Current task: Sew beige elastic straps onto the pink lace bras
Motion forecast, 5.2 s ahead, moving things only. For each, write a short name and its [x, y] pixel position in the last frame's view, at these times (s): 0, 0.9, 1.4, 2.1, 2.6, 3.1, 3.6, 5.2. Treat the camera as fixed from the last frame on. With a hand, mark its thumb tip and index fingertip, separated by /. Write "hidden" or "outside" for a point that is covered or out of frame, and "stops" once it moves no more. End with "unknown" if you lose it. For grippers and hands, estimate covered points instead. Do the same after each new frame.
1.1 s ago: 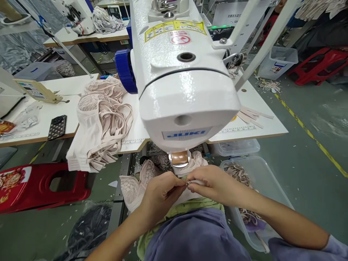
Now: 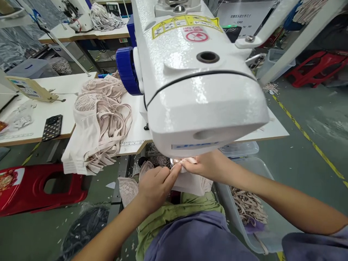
pink lace bra: [188, 183] [188, 184] [193, 178] [194, 179] [190, 177] [192, 191] [150, 216] [163, 186]
beige elastic strap: [186, 162] [188, 165] hidden hidden hidden [190, 166] [143, 184] [170, 181]
left hand: [171, 174]/[180, 164] [173, 175]/[182, 164] [178, 169]/[182, 168] [173, 172]/[180, 161] [173, 170]/[178, 162] [186, 189]/[186, 190] [146, 194]/[135, 206] [172, 176]/[170, 190]
right hand: [186, 161]/[189, 168] [193, 166]/[188, 156] [190, 153]/[182, 153] [187, 153]/[180, 146] [187, 155]/[180, 145] [198, 197]/[201, 204] [143, 185]/[142, 181] unknown

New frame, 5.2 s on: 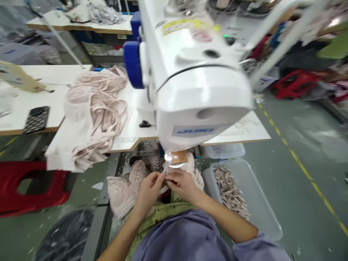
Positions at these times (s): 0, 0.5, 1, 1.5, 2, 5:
pink lace bra: [158, 181] [160, 176] [165, 181] [157, 181] [162, 179] [185, 171]
beige elastic strap: [165, 176] [144, 168] [157, 168] [161, 175] [162, 173] hidden
red and yellow scissors: hidden hidden [199, 191] [179, 186] [191, 194] hidden
left hand: [167, 172]/[164, 186] [145, 171]/[147, 173] [156, 170]/[161, 175] [159, 174]/[164, 178] [161, 169]/[161, 179] [176, 163]/[175, 160]

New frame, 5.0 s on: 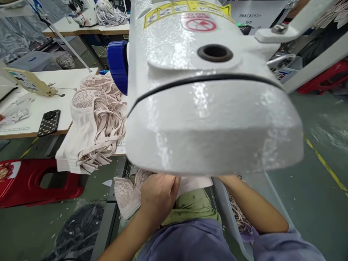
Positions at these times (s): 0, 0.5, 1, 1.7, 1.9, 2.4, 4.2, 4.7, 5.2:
pink lace bra: [188, 183] [189, 186] [182, 181] [187, 176] [189, 176] [187, 175] hidden [193, 218] [186, 230]
beige elastic strap: hidden hidden hidden hidden hidden hidden hidden [230, 167] [201, 178]
left hand: [177, 175]/[177, 170] [176, 175]/[177, 169] [171, 176]/[171, 170] [172, 174]/[173, 167] [174, 174]/[174, 167] [169, 174]/[172, 167] unknown

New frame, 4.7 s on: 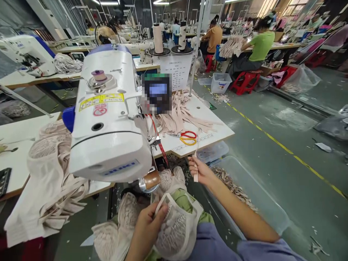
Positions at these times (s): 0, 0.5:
pink lace bra: [174, 225] [167, 238]
beige elastic strap: [196, 167] [172, 185]
left hand: [168, 204]/[166, 217] [173, 211]/[167, 224]
right hand: [187, 153]/[188, 161] [172, 176]/[172, 182]

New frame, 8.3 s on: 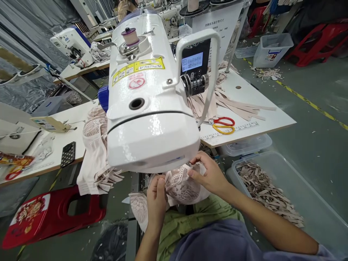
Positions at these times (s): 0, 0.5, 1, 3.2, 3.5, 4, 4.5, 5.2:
pink lace bra: [182, 187] [183, 188] [204, 208] [175, 192] [168, 193] [167, 198] [171, 195] [178, 193]
beige elastic strap: hidden hidden [192, 164] [187, 190] [188, 203] [182, 221] [188, 210] [191, 205]
left hand: [162, 176]/[170, 182] [157, 179]/[162, 177] [173, 188]/[183, 191] [182, 195]/[186, 181] [187, 204]/[189, 210] [178, 193]/[181, 195] [185, 193]/[186, 195] [190, 200]/[188, 203]
right hand: [187, 168]/[191, 164] [184, 167]/[188, 160] [195, 182]/[193, 183] [188, 192]/[188, 193] [190, 207]/[185, 198] [197, 191]/[194, 195] [189, 192]/[185, 194] [194, 200]/[195, 205]

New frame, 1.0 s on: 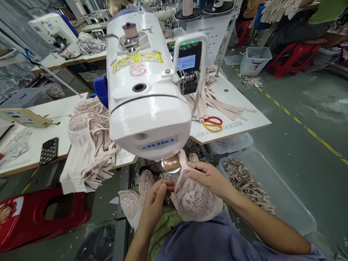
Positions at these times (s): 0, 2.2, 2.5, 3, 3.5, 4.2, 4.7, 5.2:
pink lace bra: [193, 197] [167, 185] [160, 186] [159, 190] [163, 187] [170, 186] [171, 185] [173, 184]
beige elastic strap: [183, 158] [178, 183] [179, 194] [172, 210] [179, 200] [182, 195] [189, 183] [192, 185]
left hand: [165, 180]/[174, 184] [173, 186]/[177, 175] [178, 194]/[179, 201] [170, 184]/[172, 187] [177, 185]/[177, 187] [181, 191]/[179, 195] [180, 189]/[180, 192] [183, 189]/[181, 194]
right hand: [185, 174]/[183, 176] [179, 185]/[179, 186] [180, 198]/[176, 190] [188, 182]/[185, 186] [180, 184]/[176, 187] [185, 192]/[185, 196] [189, 186]/[187, 181] [187, 189]/[186, 189]

